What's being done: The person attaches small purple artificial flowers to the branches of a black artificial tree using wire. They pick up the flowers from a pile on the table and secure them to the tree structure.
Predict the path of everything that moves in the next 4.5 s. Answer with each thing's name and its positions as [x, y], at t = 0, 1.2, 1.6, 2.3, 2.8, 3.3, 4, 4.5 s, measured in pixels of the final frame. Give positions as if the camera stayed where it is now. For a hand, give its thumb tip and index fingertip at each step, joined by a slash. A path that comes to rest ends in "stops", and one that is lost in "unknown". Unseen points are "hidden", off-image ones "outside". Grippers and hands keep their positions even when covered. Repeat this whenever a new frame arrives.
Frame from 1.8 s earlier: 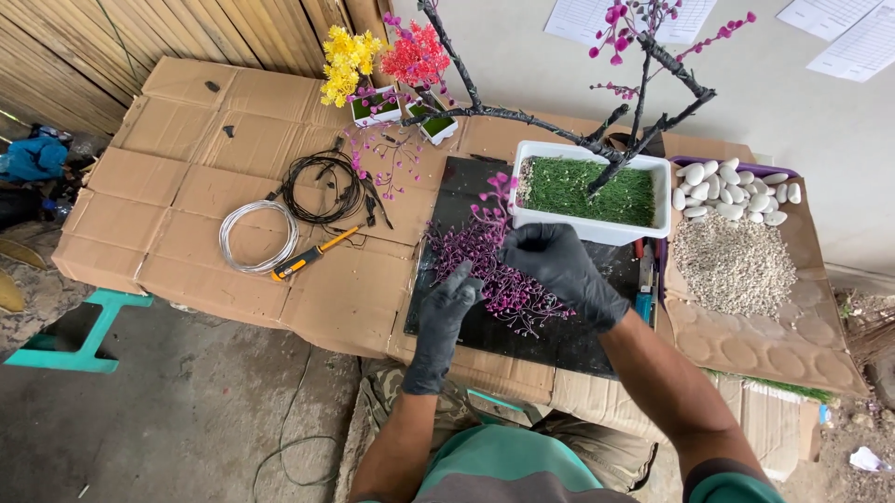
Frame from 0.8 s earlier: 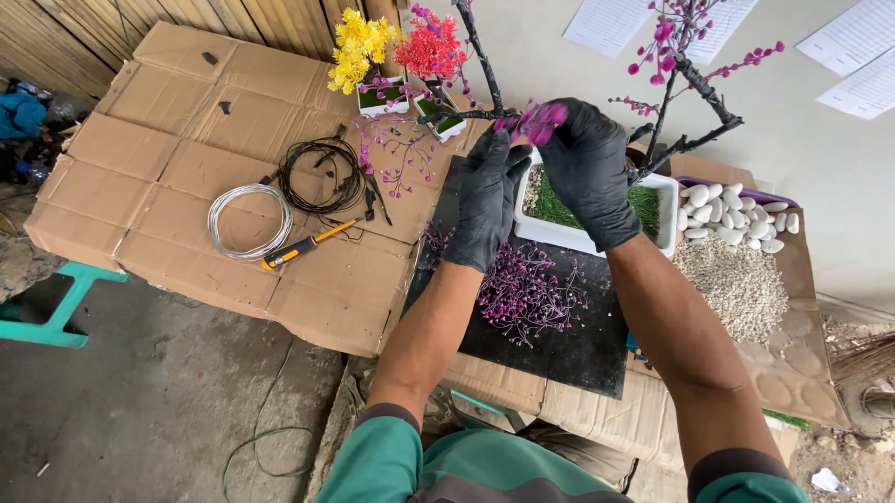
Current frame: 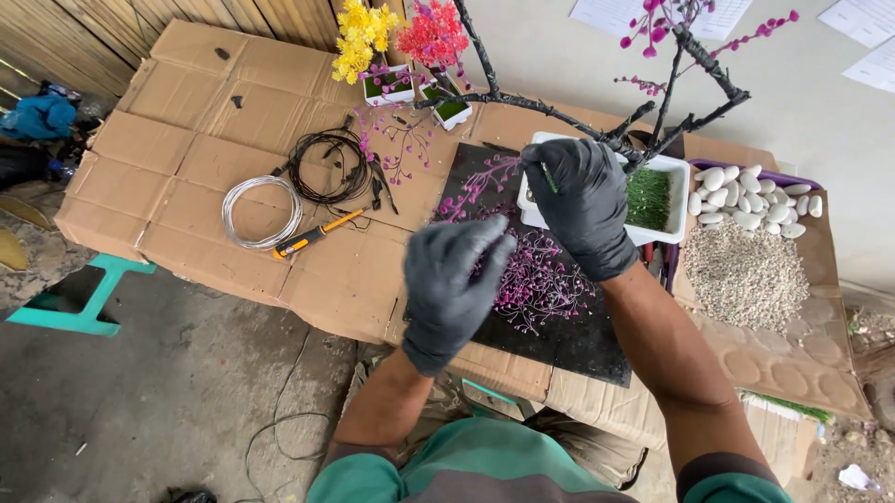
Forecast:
purple flower sprig: [482, 182] hidden hidden hidden hidden hidden hidden [423, 138]
left hand: [505, 240]/[499, 226] [496, 111]/[494, 102] [493, 112]/[488, 99] [494, 108]/[493, 102] [490, 96]/[488, 96] [498, 89]/[494, 92] [469, 97]/[482, 94] [503, 174]/[492, 172]
right hand: [533, 157]/[529, 149] [515, 101]/[516, 89] [511, 106]/[515, 93] [511, 105]/[513, 95] [515, 106]/[514, 94] [515, 102]/[510, 91] [504, 93]/[505, 99] [506, 106]/[504, 103]

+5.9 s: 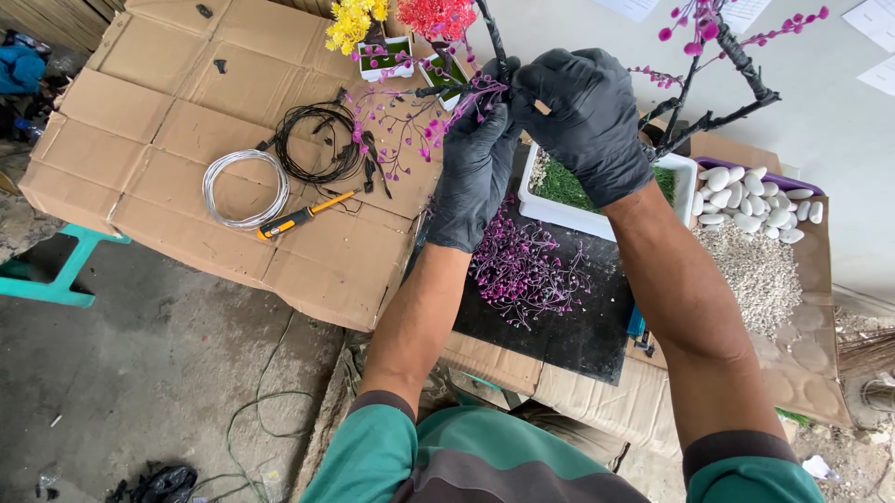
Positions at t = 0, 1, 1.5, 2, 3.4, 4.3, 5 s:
purple flower sprig: [468, 101] [467, 106] [463, 100] [465, 109] [454, 113] [450, 111] [457, 117]
left hand: [501, 108]/[496, 71] [494, 122]/[479, 84] [489, 103]/[490, 70] [485, 102]/[487, 74] [484, 105]/[485, 82] [482, 106]/[482, 89] [485, 105]/[480, 76]

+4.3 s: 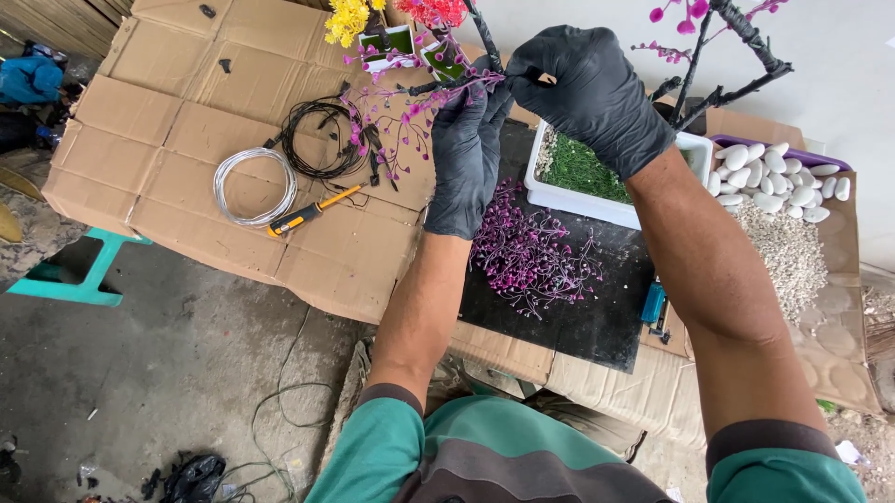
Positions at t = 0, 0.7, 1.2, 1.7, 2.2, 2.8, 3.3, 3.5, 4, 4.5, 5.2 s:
purple flower sprig: [443, 99] [450, 106] [450, 122] [453, 128] stops
left hand: [479, 93]/[479, 75] [480, 92]/[475, 61] [471, 122]/[462, 91] [479, 121]/[479, 99] [476, 155]/[459, 123] [433, 181]/[398, 155] [482, 199]/[469, 172] [466, 220]/[463, 193] [498, 318]/[504, 301] [485, 366]/[523, 341] [556, 310]/[561, 295]
right hand: [515, 71]/[510, 65] [509, 84]/[505, 56] [503, 78]/[504, 69] [503, 79]/[501, 61] [529, 157]/[547, 106] [605, 350]/[613, 336] [611, 345]/[611, 333] [594, 339]/[600, 328] [605, 277]/[605, 272] [600, 246]/[598, 241] [599, 312]/[606, 304]

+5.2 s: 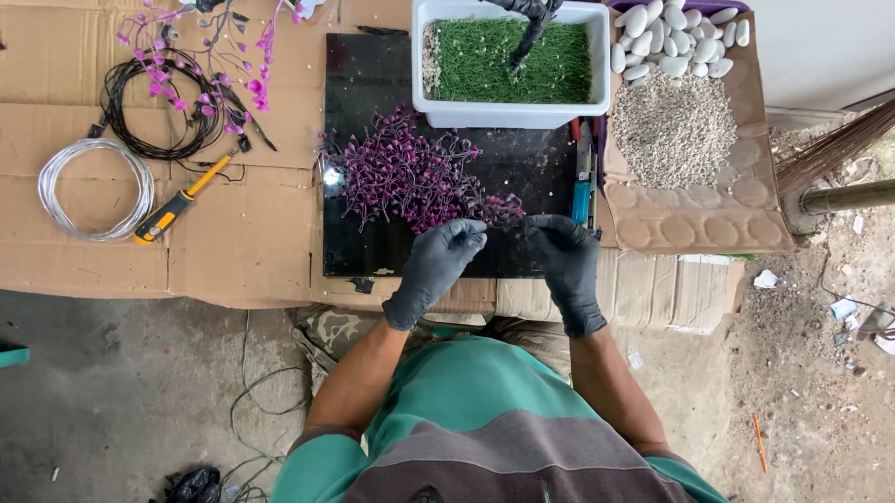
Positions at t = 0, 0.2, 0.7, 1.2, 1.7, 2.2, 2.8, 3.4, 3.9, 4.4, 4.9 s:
purple flower sprig: [499, 210] [500, 211] [486, 229] [492, 222] [520, 201] [532, 196] [523, 199] [522, 187] [525, 179] [515, 185] [515, 185]
purple flower sprig: hidden hidden hidden hidden [478, 223] [477, 226] [479, 223] [477, 222] [466, 222] [469, 218] [555, 232]
left hand: [482, 241]/[484, 223] [475, 231]/[471, 177] [481, 198]/[487, 187] [456, 200]/[460, 195] [482, 212]/[477, 192] [474, 207]/[475, 174] [479, 197]/[484, 175] [462, 191]/[465, 184] [446, 232]/[449, 222] [462, 249]/[459, 244] [484, 274]/[484, 254]
right hand: [527, 230]/[532, 220] [533, 230]/[540, 223] [529, 244]/[528, 238] [529, 225]/[536, 216] [568, 209]/[574, 206] [573, 211]/[578, 204] [563, 210]/[572, 203] [557, 213]/[562, 207] [565, 201]/[562, 187] [482, 256]/[486, 244] [532, 253]/[533, 258]

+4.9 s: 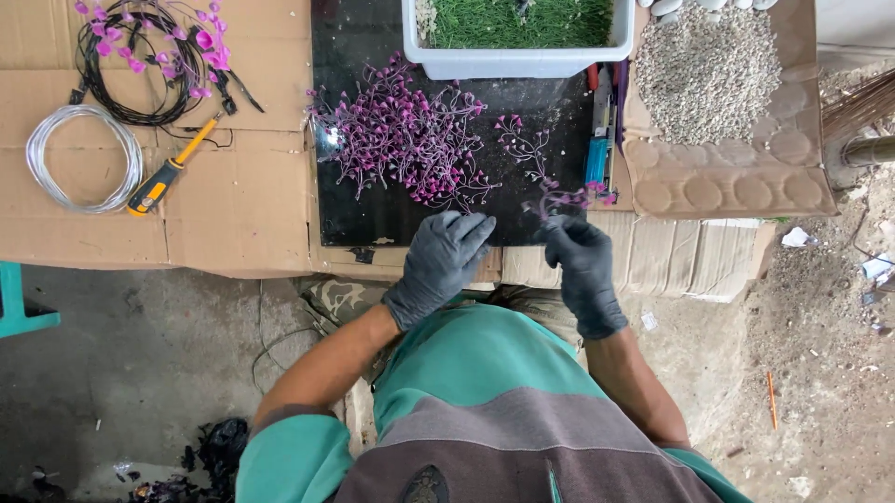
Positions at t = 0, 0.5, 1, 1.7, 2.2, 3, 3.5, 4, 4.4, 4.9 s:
purple flower sprig: [566, 200] [601, 194] [487, 206] [469, 217] [459, 228] [475, 199] [480, 198] [488, 192] [496, 198] [511, 159]
pile of purple flower sprigs: [401, 136] [372, 112] [362, 115] stops
left hand: [490, 245]/[490, 225] [474, 190]/[459, 162] [517, 243]/[521, 227] [515, 226]/[505, 211] [496, 228]/[500, 218] [482, 234]/[482, 228] [483, 231]/[482, 224] [491, 228]/[490, 221] [491, 231]/[490, 224] [501, 197]/[500, 196]
right hand: [542, 222]/[543, 229] [569, 216]/[566, 226] [522, 222]/[516, 228] [509, 220]/[502, 230] [492, 225]/[501, 213] [487, 227]/[490, 219] [487, 224]/[491, 217] [491, 230]/[497, 220] [494, 225]/[499, 219] [509, 182]/[515, 181]

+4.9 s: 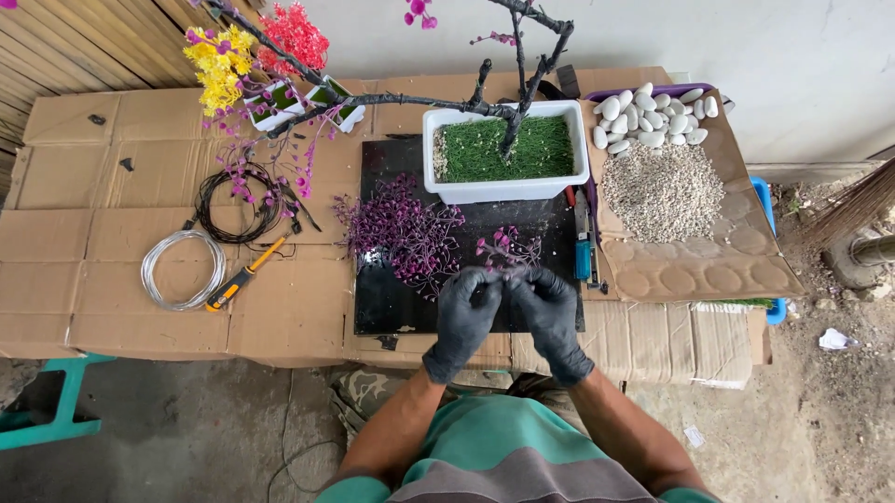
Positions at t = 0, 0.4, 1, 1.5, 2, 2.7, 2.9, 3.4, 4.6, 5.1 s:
purple flower sprig: [503, 251] [473, 181] [475, 125] [493, 56] [481, 49] [469, 52] [471, 52] [469, 48] [466, 45] [511, 85]
left hand: [500, 282]/[498, 280] [499, 219]/[498, 209] [498, 141]/[494, 124] [491, 82]/[474, 55] [487, 80]/[476, 65] [493, 73]/[484, 51] [494, 74]/[478, 52] [492, 73]/[481, 57] [490, 80]/[478, 56] [490, 81]/[478, 58]
right hand: [503, 268]/[507, 267] [510, 214]/[523, 194] [502, 121]/[517, 117] [516, 52]/[517, 47] [507, 47]/[504, 52] [500, 47]/[501, 47] [499, 48]/[507, 70] [499, 49]/[499, 61] [486, 53]/[490, 60] [512, 68]/[495, 65]

